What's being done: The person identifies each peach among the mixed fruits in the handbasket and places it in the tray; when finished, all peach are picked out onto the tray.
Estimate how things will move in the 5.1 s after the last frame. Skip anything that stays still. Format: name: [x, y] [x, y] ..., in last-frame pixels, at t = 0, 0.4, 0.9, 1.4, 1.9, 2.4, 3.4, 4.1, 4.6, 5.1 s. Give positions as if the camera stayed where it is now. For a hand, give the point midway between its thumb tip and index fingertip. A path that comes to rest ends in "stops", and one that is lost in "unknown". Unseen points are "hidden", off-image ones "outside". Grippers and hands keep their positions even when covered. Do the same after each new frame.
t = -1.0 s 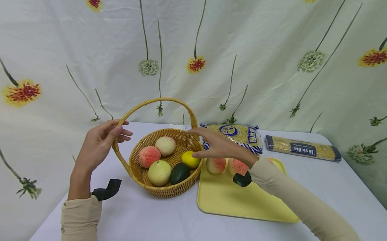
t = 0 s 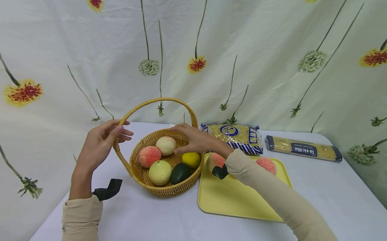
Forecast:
right hand: [164, 141] [162, 140] [156, 141] [156, 140] [157, 140] [157, 140] [155, 146] [162, 151] [162, 153] [160, 146]

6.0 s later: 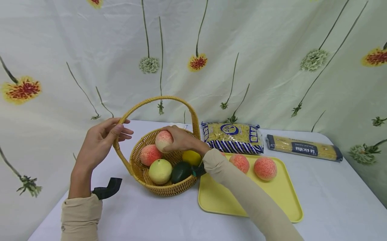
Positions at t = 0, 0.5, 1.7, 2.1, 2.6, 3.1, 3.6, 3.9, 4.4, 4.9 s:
pale pink and cream peach: [164, 141] [168, 141] [177, 149] [178, 152] [180, 156] [184, 159] [189, 160] [191, 160] [196, 161] [203, 163]
right hand: [155, 140] [157, 140] [166, 148] [167, 150] [169, 154] [173, 157] [178, 157] [180, 157] [185, 157] [192, 159]

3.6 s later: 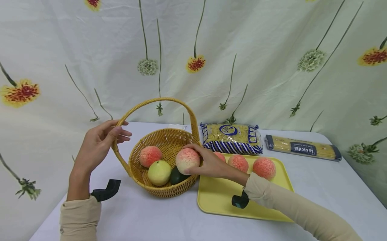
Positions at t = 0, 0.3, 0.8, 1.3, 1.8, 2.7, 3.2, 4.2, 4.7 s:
pale pink and cream peach: [187, 161] [190, 161] [195, 161] [202, 163] [206, 168] [216, 177] [218, 182] [216, 187] [217, 188]
right hand: [177, 158] [179, 158] [184, 158] [191, 160] [196, 165] [206, 175] [208, 180] [207, 185] [208, 185]

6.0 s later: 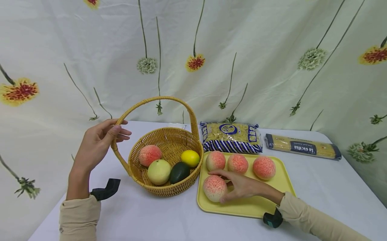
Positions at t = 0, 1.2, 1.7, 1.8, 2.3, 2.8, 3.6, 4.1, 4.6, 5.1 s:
right hand: [206, 185] [207, 179] [197, 165] [194, 163] [178, 156] [171, 151] [161, 143] [155, 140] [150, 142] [151, 141]

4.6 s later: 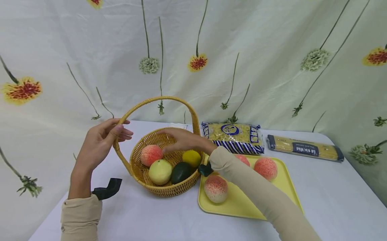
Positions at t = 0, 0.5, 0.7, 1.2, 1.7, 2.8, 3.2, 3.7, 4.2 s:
red-pink peach: [152, 155] [152, 155] [152, 155] [152, 155] [152, 155] [153, 156] [153, 156] [156, 156] [160, 155]
right hand: [152, 142] [152, 141] [152, 141] [151, 141] [145, 148] [148, 148] [147, 152] [149, 153] [154, 154]

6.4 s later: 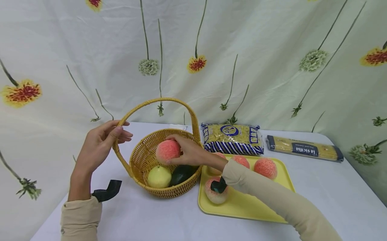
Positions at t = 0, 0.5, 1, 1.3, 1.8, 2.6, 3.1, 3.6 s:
red-pink peach: [167, 152] [169, 155] [175, 158] [180, 163] [184, 166] [191, 165] [195, 165] [200, 166]
right hand: [159, 150] [160, 154] [165, 157] [171, 161] [175, 164] [182, 163] [186, 163] [191, 164]

